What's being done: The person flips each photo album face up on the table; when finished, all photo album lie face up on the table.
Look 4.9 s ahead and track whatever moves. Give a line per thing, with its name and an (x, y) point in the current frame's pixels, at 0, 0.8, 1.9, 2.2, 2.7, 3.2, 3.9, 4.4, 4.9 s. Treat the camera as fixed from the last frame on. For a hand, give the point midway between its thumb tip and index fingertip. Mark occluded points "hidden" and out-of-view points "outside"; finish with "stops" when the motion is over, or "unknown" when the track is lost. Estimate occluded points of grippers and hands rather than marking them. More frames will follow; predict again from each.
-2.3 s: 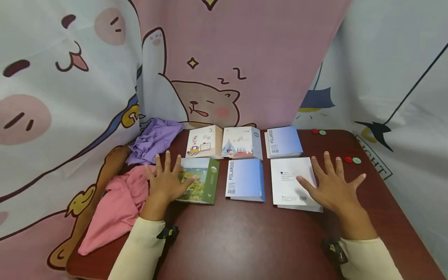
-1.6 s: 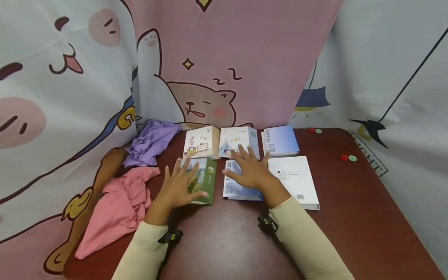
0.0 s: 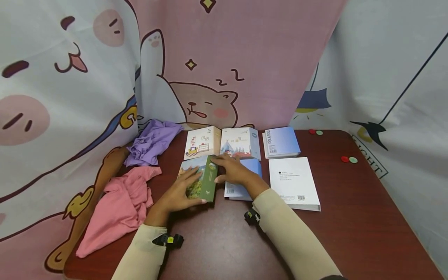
blue Polaroid photo album: (244, 180) (244, 180) (244, 180) (244, 180) (244, 180) (245, 181) (252, 175) (241, 178) (242, 182)
left hand: (208, 186) (203, 175) (193, 181) (209, 180) (251, 184) (256, 187) (254, 175) (239, 181) (239, 181)
right hand: (216, 169) (212, 158) (206, 181) (225, 170) (260, 163) (261, 165) (260, 162) (253, 185) (257, 187)

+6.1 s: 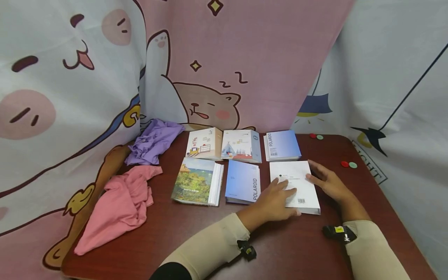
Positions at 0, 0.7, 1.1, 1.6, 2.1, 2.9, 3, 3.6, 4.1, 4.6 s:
large white photo album: (294, 186) (297, 185) (306, 183) (304, 183) (290, 182) (294, 190) stops
left hand: (304, 200) (305, 199) (308, 194) (303, 188) (293, 190) (291, 200) (291, 200) (269, 176) (234, 153) (223, 149)
right hand: (313, 168) (316, 165) (320, 160) (315, 157) (302, 171) (298, 181) (298, 181) (287, 167) (266, 158) (253, 154)

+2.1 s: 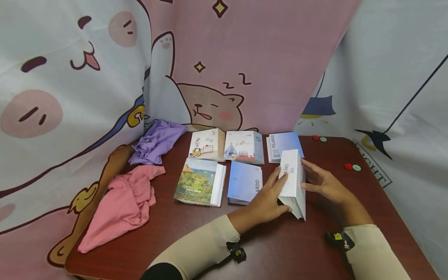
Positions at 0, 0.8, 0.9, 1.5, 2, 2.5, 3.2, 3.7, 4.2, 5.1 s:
large white photo album: (293, 184) (297, 192) stops
left hand: (296, 191) (293, 202) (293, 202) (272, 178) (237, 154) (225, 149) (225, 153) (221, 149) (222, 143) (209, 135)
right hand: (305, 173) (301, 182) (301, 183) (289, 168) (269, 160) (255, 155) (245, 155) (238, 157) (224, 153) (218, 155)

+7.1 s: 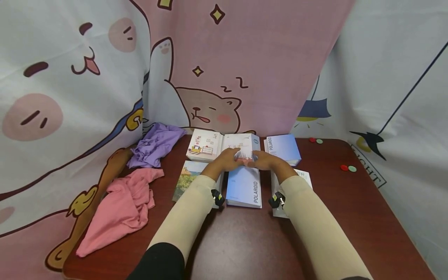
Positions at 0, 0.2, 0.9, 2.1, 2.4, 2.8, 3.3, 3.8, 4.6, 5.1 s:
illustrated album with blue-gray spine: (241, 149) (241, 148) (247, 141) (240, 144) (243, 148) stops
blue Polaroid photo album: (283, 149) (283, 149) (283, 149) (283, 149) (283, 149) (283, 149) (283, 149) (283, 149) (283, 147) (287, 141)
left hand: (248, 154) (247, 156) (251, 151) (240, 140) (240, 143) (240, 143) (261, 145) (278, 154) (291, 163) (291, 151)
right hand: (253, 157) (253, 157) (263, 142) (250, 153) (255, 154) (260, 148) (284, 141) (297, 147) (301, 148) (305, 138)

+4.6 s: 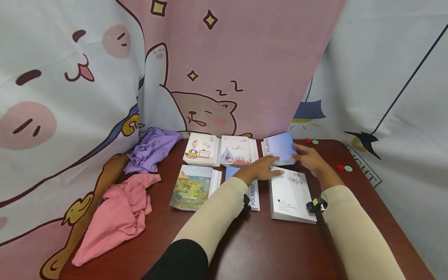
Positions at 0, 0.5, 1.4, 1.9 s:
blue Polaroid photo album: (279, 149) (282, 142) (270, 148) (273, 150)
left hand: (288, 165) (287, 152) (274, 151) (277, 154)
right hand: (297, 149) (301, 139) (284, 158) (287, 158)

